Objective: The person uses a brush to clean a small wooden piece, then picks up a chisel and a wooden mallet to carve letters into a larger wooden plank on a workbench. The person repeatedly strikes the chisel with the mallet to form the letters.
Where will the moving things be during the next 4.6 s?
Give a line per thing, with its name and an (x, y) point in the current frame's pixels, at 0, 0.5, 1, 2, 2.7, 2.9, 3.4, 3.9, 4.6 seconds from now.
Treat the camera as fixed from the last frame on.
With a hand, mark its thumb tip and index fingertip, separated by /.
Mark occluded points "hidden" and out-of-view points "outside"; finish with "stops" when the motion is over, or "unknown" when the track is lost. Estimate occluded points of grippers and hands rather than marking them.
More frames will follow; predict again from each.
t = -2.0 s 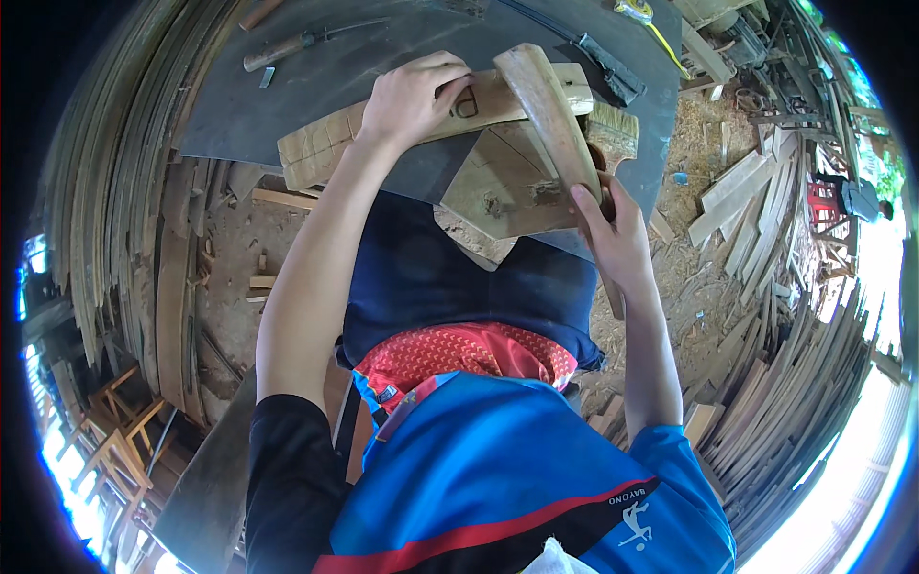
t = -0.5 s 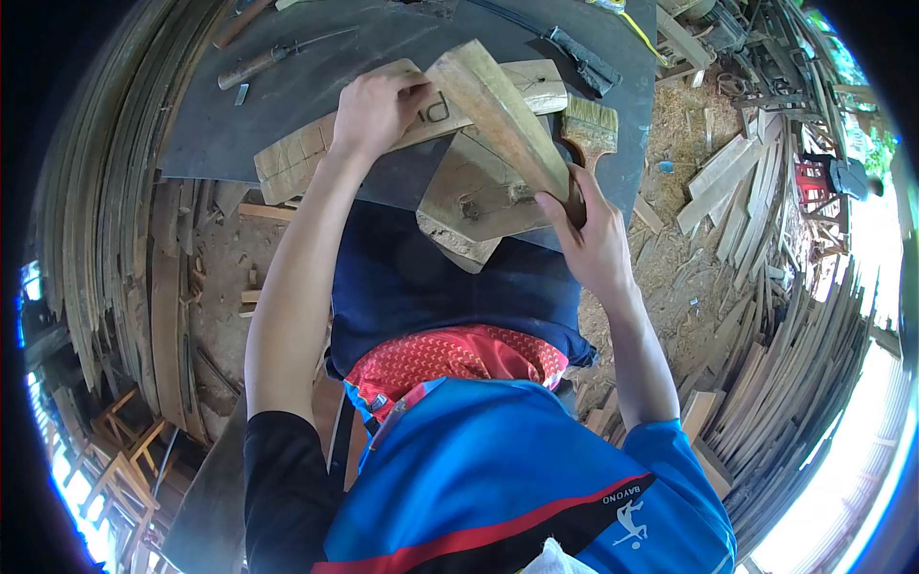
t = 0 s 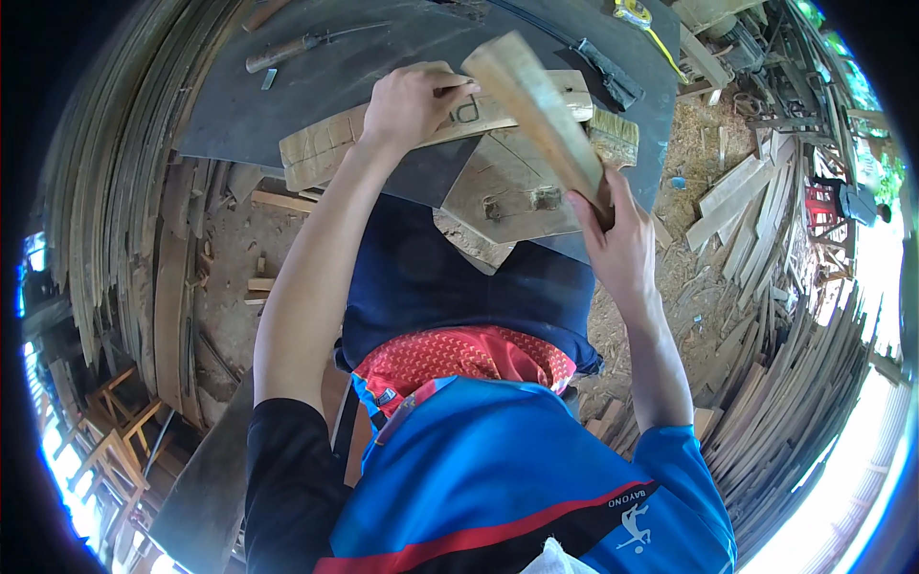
wooden club mallet: (546, 121) (555, 117) (560, 122) (549, 134) (536, 130) (551, 119) (593, 112) (568, 148) (557, 144)
small carving chisel: (459, 89) (463, 84) (459, 84) (446, 84) (448, 88) (459, 82) (459, 85) (447, 69) (446, 78)
left hand: (471, 88)/(463, 84) (469, 84)/(464, 82) (465, 84)/(463, 80) (462, 83)/(457, 76) (464, 90)/(455, 86) (467, 87)/(458, 83) (476, 89)/(466, 85) (456, 69)/(448, 64) (446, 79)/(450, 73)
right hand: (572, 195)/(600, 166) (571, 189)/(599, 164) (577, 188)/(597, 170) (571, 195)/(588, 180) (558, 201)/(588, 176) (562, 199)/(593, 175) (590, 190)/(610, 174) (579, 210)/(585, 202) (571, 203)/(582, 192)

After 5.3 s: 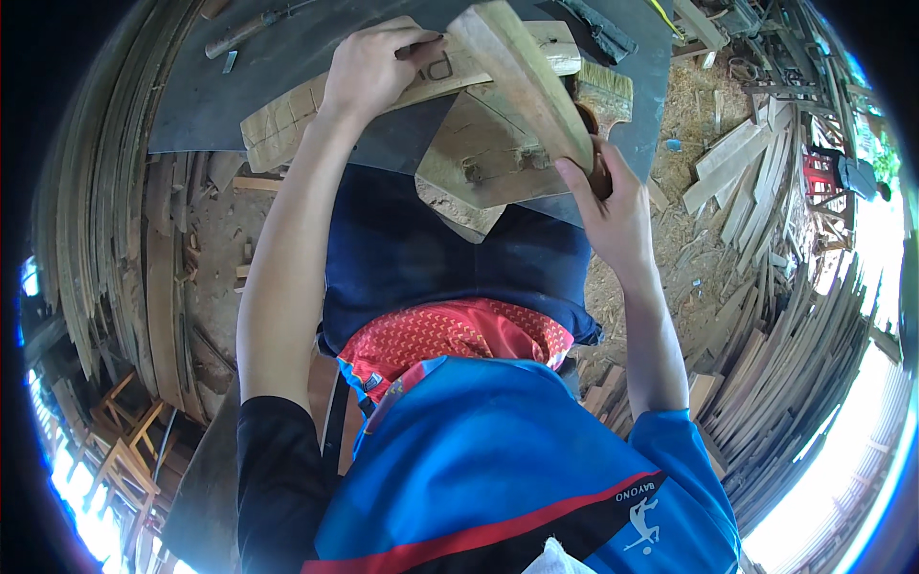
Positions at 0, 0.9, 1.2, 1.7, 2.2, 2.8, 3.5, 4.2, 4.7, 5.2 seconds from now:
wooden club mallet: (534, 92) (522, 93) (566, 82) (543, 108) (537, 87) (531, 84) (555, 76) (549, 99) (534, 86) (530, 77)
small carving chisel: (422, 46) (419, 49) (405, 24) (420, 43) (425, 43) (426, 45) (431, 44) (419, 44) (424, 46) (429, 46)
right hand: (560, 162)/(578, 143) (556, 158)/(584, 137) (577, 160)/(594, 153) (561, 177)/(578, 164) (563, 159)/(580, 147) (546, 153)/(578, 132) (550, 156)/(585, 147) (567, 166)/(583, 157) (562, 163)/(584, 150) (541, 170)/(574, 148)

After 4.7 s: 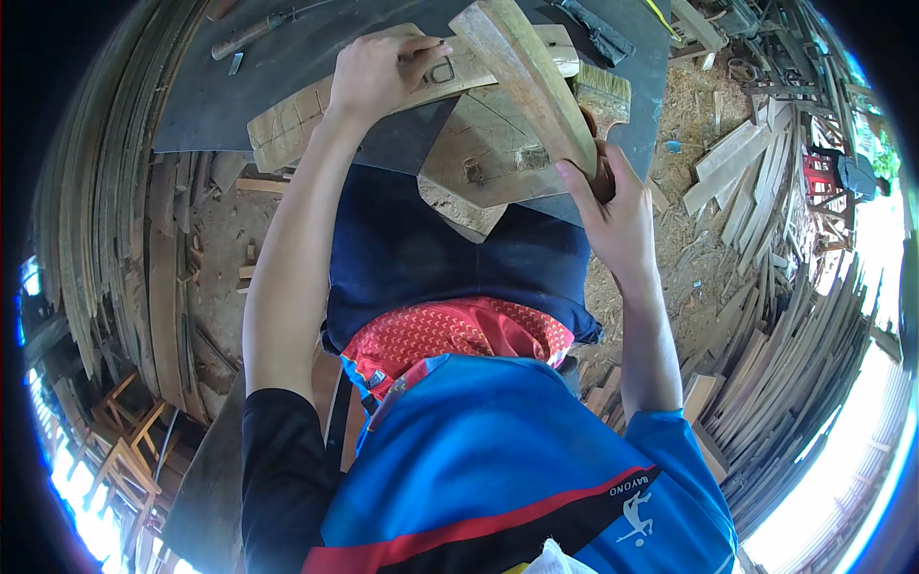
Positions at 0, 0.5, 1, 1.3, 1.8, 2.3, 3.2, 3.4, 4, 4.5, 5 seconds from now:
wooden club mallet: (534, 89) (530, 80) (541, 73) (549, 95) (528, 108) (542, 77) (556, 87) (546, 107) (537, 87) (515, 106) (557, 94)
small carving chisel: (427, 50) (432, 50) (431, 52) (428, 50) (424, 50) (431, 52) (412, 38) (423, 50) (427, 57) (422, 62) (433, 55)
left hand: (448, 52)/(434, 46) (442, 54)/(434, 46) (446, 57)/(436, 48) (441, 52)/(436, 42) (428, 54)/(434, 43) (445, 54)/(436, 48) (435, 37)/(434, 35) (439, 51)/(435, 45) (450, 57)/(440, 49) stops
right hand: (561, 164)/(583, 151) (541, 171)/(573, 149) (551, 161)/(585, 138) (560, 165)/(578, 152) (544, 178)/(565, 165) (550, 163)/(580, 144) (574, 163)/(593, 153) (566, 178)/(584, 164) (562, 168)/(585, 151) (550, 178)/(572, 155) (570, 170)/(581, 160)

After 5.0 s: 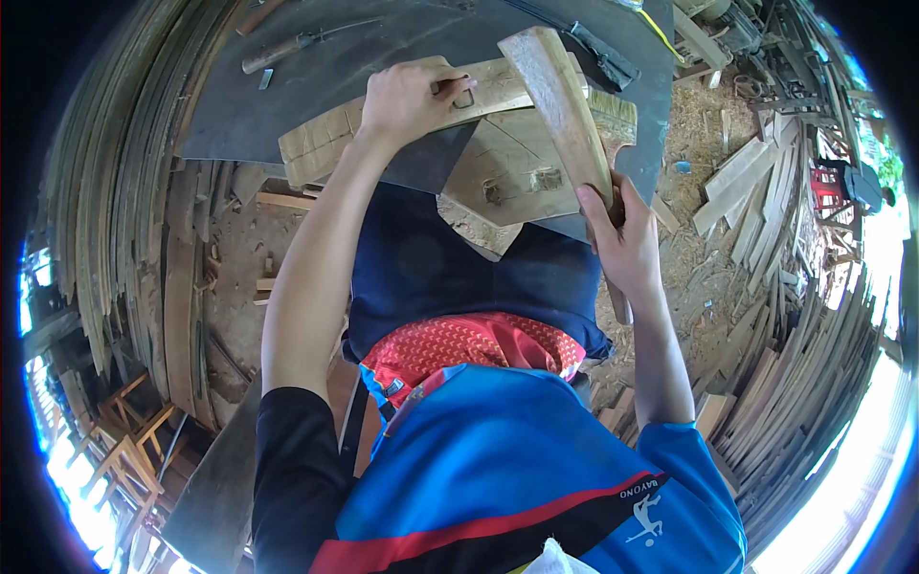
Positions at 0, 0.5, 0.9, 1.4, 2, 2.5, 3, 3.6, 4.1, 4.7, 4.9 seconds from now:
wooden club mallet: (569, 121) (548, 137) (546, 126) (533, 129) (550, 118) (536, 136) (543, 112) (542, 115) (537, 124) (531, 133) (541, 130)
small carving chisel: (454, 82) (447, 82) (449, 87) (452, 93) (454, 85) (449, 86) (452, 86) (448, 89) (447, 91) stops
right hand: (581, 192)/(591, 182) (566, 208)/(579, 196) (565, 200)/(579, 188) (556, 202)/(581, 185) (574, 196)/(592, 179) (562, 207)/(576, 194) (565, 189)/(583, 171) (568, 186)/(583, 173) (560, 188)/(578, 175) (565, 203)/(593, 175) (564, 198)/(593, 175)

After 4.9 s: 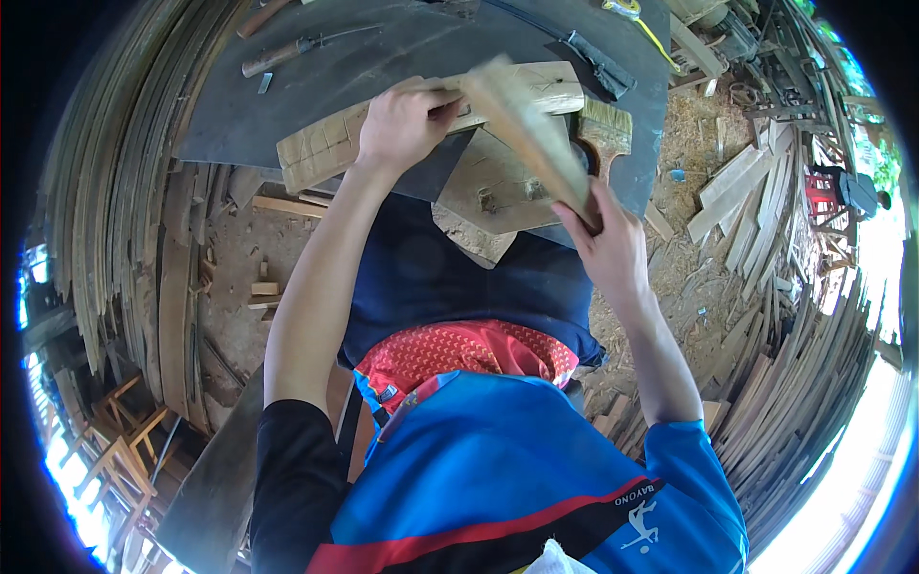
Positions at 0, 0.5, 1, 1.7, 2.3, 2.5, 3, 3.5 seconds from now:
wooden club mallet: (537, 138) (562, 140) (541, 140) (539, 148) (544, 141) (542, 144) (544, 126) (547, 138)
right hand: (559, 205)/(588, 183) (574, 211)/(588, 199) (559, 213)/(580, 198) (560, 210)/(591, 200) (562, 211)/(580, 202) (560, 213)/(578, 204) (559, 207)/(590, 194) (563, 212)/(582, 192)

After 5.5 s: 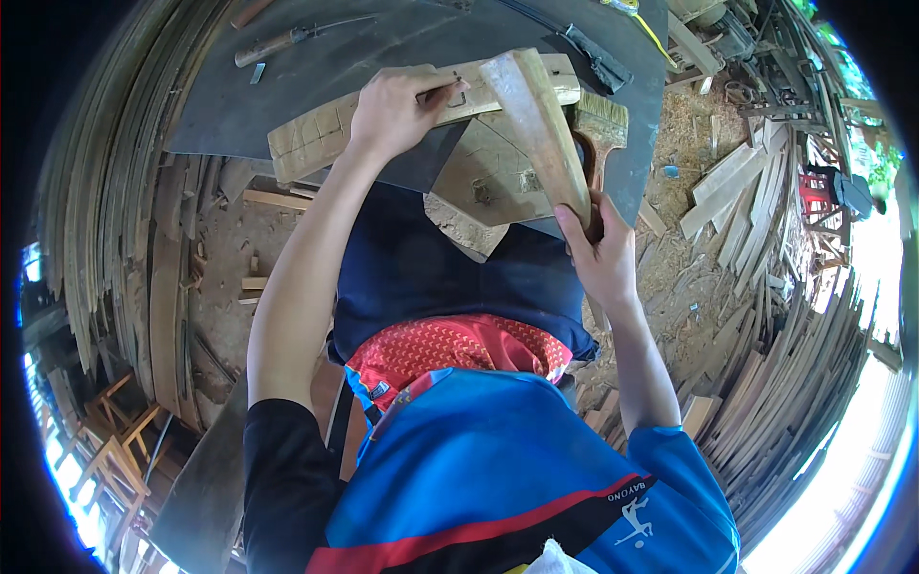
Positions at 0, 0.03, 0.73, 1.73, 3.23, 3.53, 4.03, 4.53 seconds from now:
wooden club mallet: (547, 135) (543, 136) (524, 137) (547, 138) (543, 149) (538, 149) (539, 125) (541, 134)

